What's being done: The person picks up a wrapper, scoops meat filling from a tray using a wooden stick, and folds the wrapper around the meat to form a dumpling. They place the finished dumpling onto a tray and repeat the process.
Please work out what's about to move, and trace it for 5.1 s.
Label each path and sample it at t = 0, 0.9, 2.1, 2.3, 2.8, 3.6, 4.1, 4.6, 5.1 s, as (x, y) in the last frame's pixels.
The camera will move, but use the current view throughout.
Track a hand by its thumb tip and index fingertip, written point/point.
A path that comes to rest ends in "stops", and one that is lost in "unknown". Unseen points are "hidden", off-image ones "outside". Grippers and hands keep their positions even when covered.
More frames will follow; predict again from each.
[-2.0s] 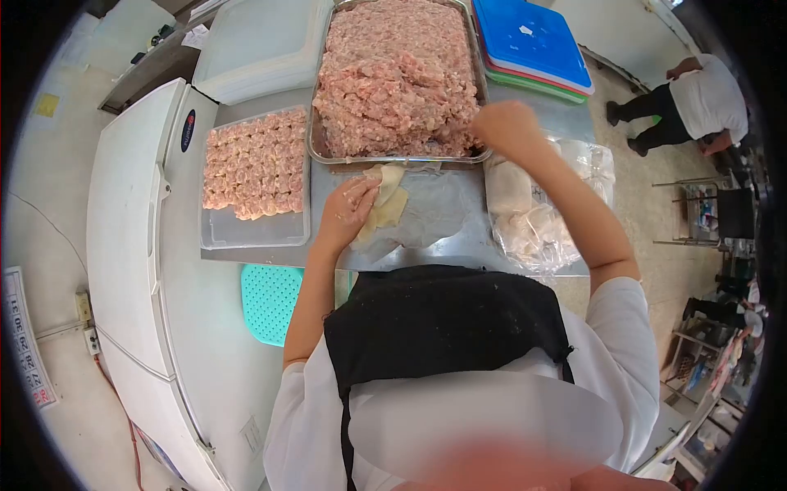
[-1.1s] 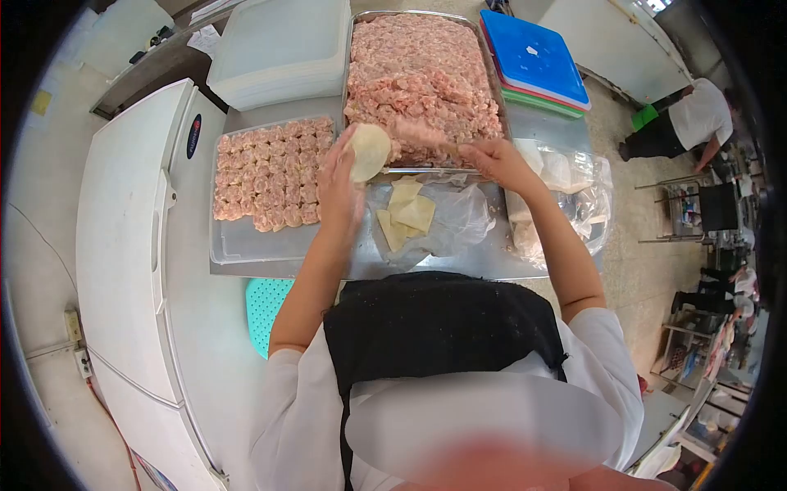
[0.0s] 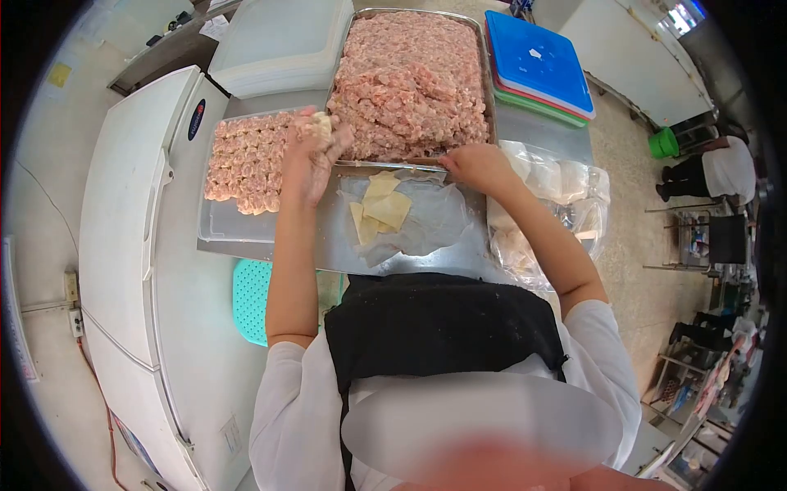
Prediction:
wooden stick: (421, 161) (445, 162) (464, 128) (459, 135) (379, 140) (320, 167) (470, 157) hidden hidden
pale yellow dumpling wrapper: (320, 129) (352, 139) (390, 129) (401, 135) (321, 151) (231, 212) (233, 209) stops
pale yellow dumpling wrapper: hidden hidden hidden hidden hidden hidden hidden (393, 198) (379, 184)
left hand: (317, 124)/(317, 107) (368, 157)/(360, 125) (416, 141)/(403, 116) (433, 156)/(425, 122) (343, 174)/(335, 147) (233, 219)/(216, 192) (236, 214)/(225, 182) (395, 217)/(394, 203) (349, 176)/(360, 169)
right hand: (446, 161)/(460, 167) (470, 160)/(484, 165) (497, 137)/(496, 134) (494, 152)/(485, 147) (423, 158)/(432, 156) (340, 198)/(339, 193) (481, 164)/(494, 165) (469, 169)/(470, 169) (495, 165)/(497, 167)

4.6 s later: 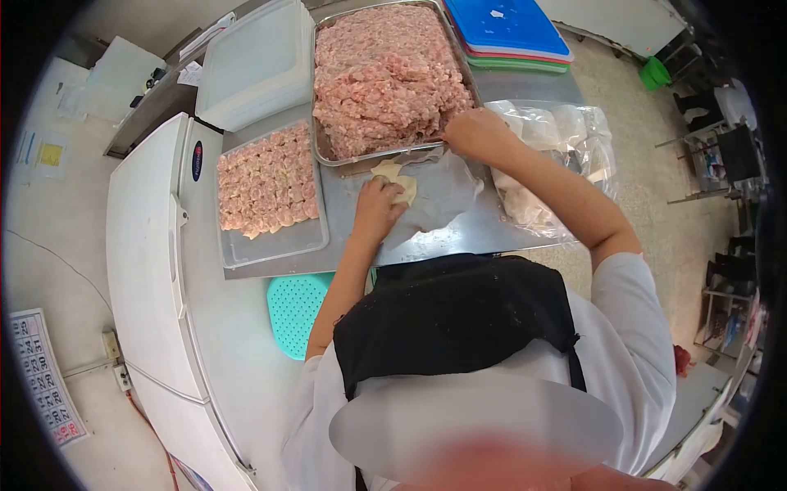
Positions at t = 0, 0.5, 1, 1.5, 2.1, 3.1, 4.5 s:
wooden stick: hidden hidden hidden hidden (402, 111) (443, 90) (279, 182)
pale yellow dumpling wrapper: (396, 184) (376, 174) (345, 163) (300, 162) (375, 103) (393, 98) (258, 193)
left hand: (402, 201)/(398, 188) (346, 172)/(356, 163) (326, 155)/(333, 140) (272, 163)/(281, 146) (329, 95)/(363, 79) (422, 111)/(403, 66) (275, 205)/(259, 176)
right hand: (459, 136)/(462, 137) (484, 127)/(487, 128) (463, 135)/(466, 138) (460, 134)/(468, 135) (415, 123)/(421, 127) (478, 102)/(483, 106) (320, 180)/(329, 165)

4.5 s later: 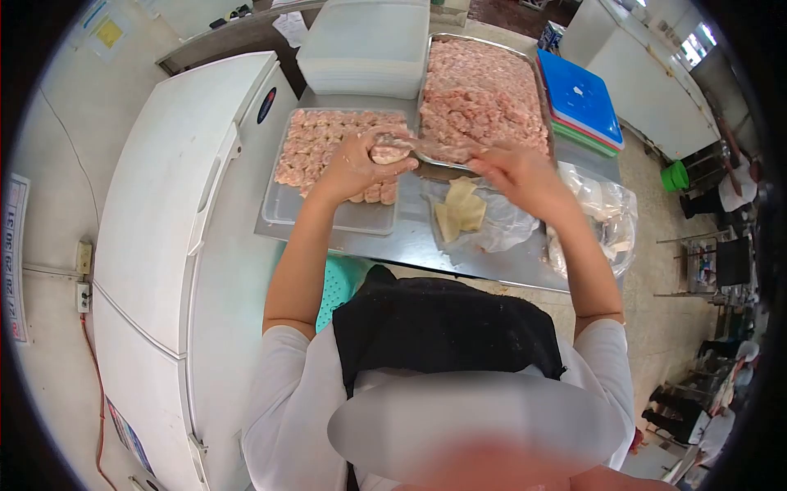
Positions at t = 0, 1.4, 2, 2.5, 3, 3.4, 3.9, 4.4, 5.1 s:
wooden stick: (430, 150) (372, 172) (468, 150) (557, 173) (544, 172) (540, 164) (557, 158) (541, 164) hidden
pale yellow dumpling wrapper: (389, 151) (296, 190) stops
left hand: (416, 168)/(401, 136) (253, 216)/(252, 206) (279, 172)/(271, 170) (477, 138)/(481, 127) (485, 204)/(483, 196) (455, 225)/(452, 217) (468, 188)/(462, 178) (486, 207)/(486, 200) (470, 202)/(469, 192)
right hand: (480, 164)/(482, 157) (398, 197)/(405, 196) (491, 184)/(494, 198) (576, 206)/(571, 206) (567, 191)/(563, 192) (563, 175)/(559, 175) (577, 160)/(582, 162) (562, 169)/(567, 173) (531, 161)/(535, 161)

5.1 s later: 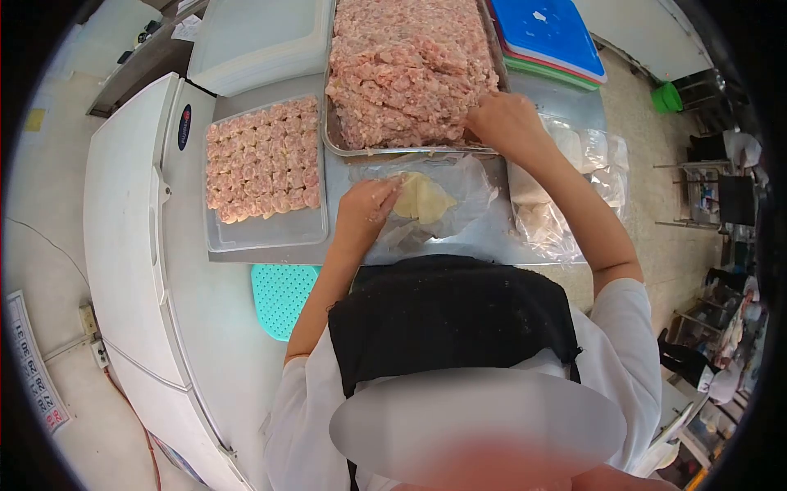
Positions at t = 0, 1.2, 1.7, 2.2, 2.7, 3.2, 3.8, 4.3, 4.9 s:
wooden stick: hidden (467, 141) (448, 139) (437, 98) (457, 118) (488, 104) (470, 99) (472, 116) (480, 89)
pale yellow dumpling wrapper: hidden (408, 187) (415, 188) (410, 112) (397, 112) (427, 99) (405, 105) (432, 103) (413, 102)
left hand: (399, 195)/(397, 181) (424, 217)/(429, 210) (397, 192)/(403, 170) (384, 90)/(402, 77) (323, 82)/(372, 66) (449, 112)/(422, 63) (436, 116)/(414, 91) (458, 119)/(448, 86) (446, 113)/(428, 82)
right hand: (474, 125)/(480, 124) (500, 135)/(507, 136) (465, 139)/(469, 145) (462, 119)/(449, 126) (495, 137)/(500, 131) (529, 128)/(520, 126) (512, 117)/(504, 101) (506, 134)/(499, 127) (529, 111)/(519, 104)

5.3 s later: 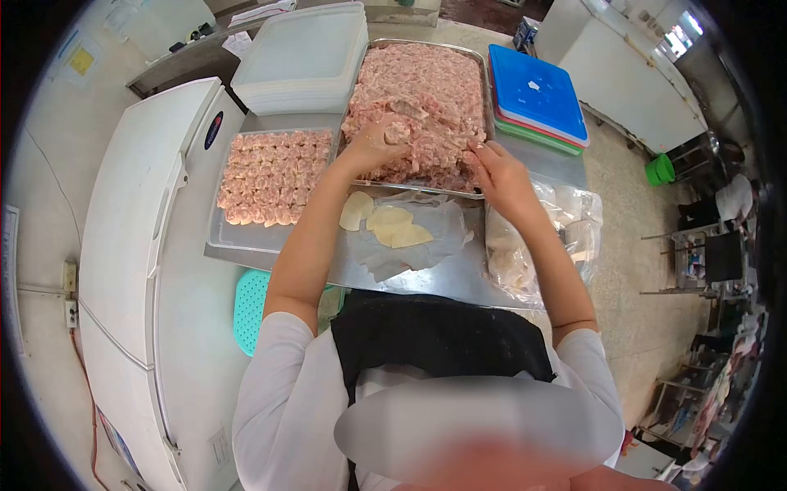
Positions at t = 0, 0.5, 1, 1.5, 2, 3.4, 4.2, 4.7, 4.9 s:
wooden stick: (437, 129) (401, 148) (352, 180) (268, 199) (245, 197) (407, 252) (451, 218) (514, 211) (503, 198)
pale yellow dumpling wrapper: (396, 131) (358, 120) (315, 167) (246, 192) (226, 193) (215, 219) (307, 224) hidden hidden
left hand: (409, 150)/(397, 125) (372, 133)/(357, 104) (332, 196)/(340, 159) (263, 215)/(268, 188) (239, 215)/(248, 186) (219, 230)/(212, 215) (316, 226)/(316, 204) (357, 198)/(347, 191) (418, 139)/(410, 128)
right hand: (471, 159)/(469, 148) (438, 174)/(442, 166) (375, 209)/(383, 200) (290, 217)/(302, 218) (274, 218)/(287, 205) (410, 293)/(412, 283) (465, 259)/(464, 250) (536, 247)/(530, 240) (532, 228)/(527, 222)

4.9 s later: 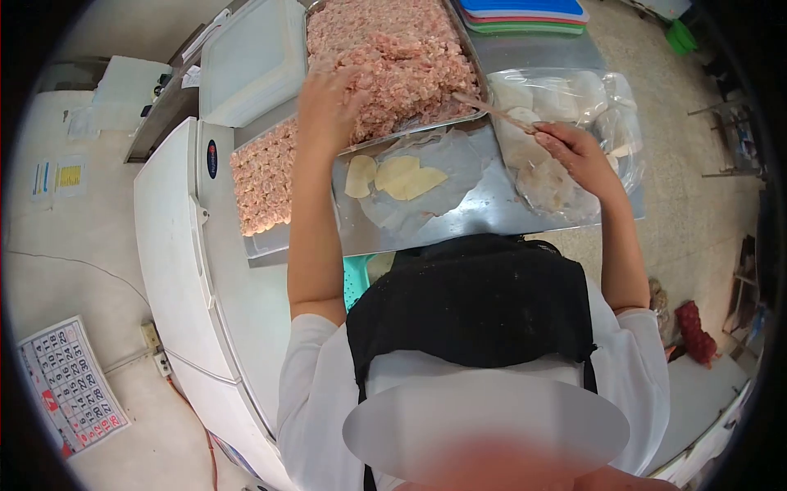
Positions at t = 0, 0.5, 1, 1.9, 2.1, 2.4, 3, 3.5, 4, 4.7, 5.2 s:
wooden stick: (494, 112) hidden hidden (441, 115) (430, 117) (399, 86) (401, 91) (407, 76) (399, 69) (418, 72) (399, 81)
pale yellow dumpling wrapper: (360, 176) (363, 173) (378, 161) (346, 154) (340, 149) (365, 116) (353, 99) (358, 93) (360, 101) (375, 96) (348, 115)
left hand: (366, 89)/(354, 82) (369, 187)/(362, 179) (366, 157)/(367, 149) (332, 152)/(334, 138) (322, 150)/(324, 138) (333, 115)/(350, 100) (299, 110)/(334, 79) (375, 90)/(337, 56) (385, 103)/(372, 90) (396, 113)/(382, 98) (378, 114)/(356, 93)
right hand: (541, 138)/(535, 130) (463, 83)/(471, 81) (481, 70)/(482, 70) (462, 113)/(476, 114) (456, 111)/(473, 114) (424, 91)/(427, 108) (444, 98)/(451, 94) (464, 76)/(464, 77) (448, 73)/(442, 60) (463, 81)/(461, 77) (465, 80)/(459, 75)

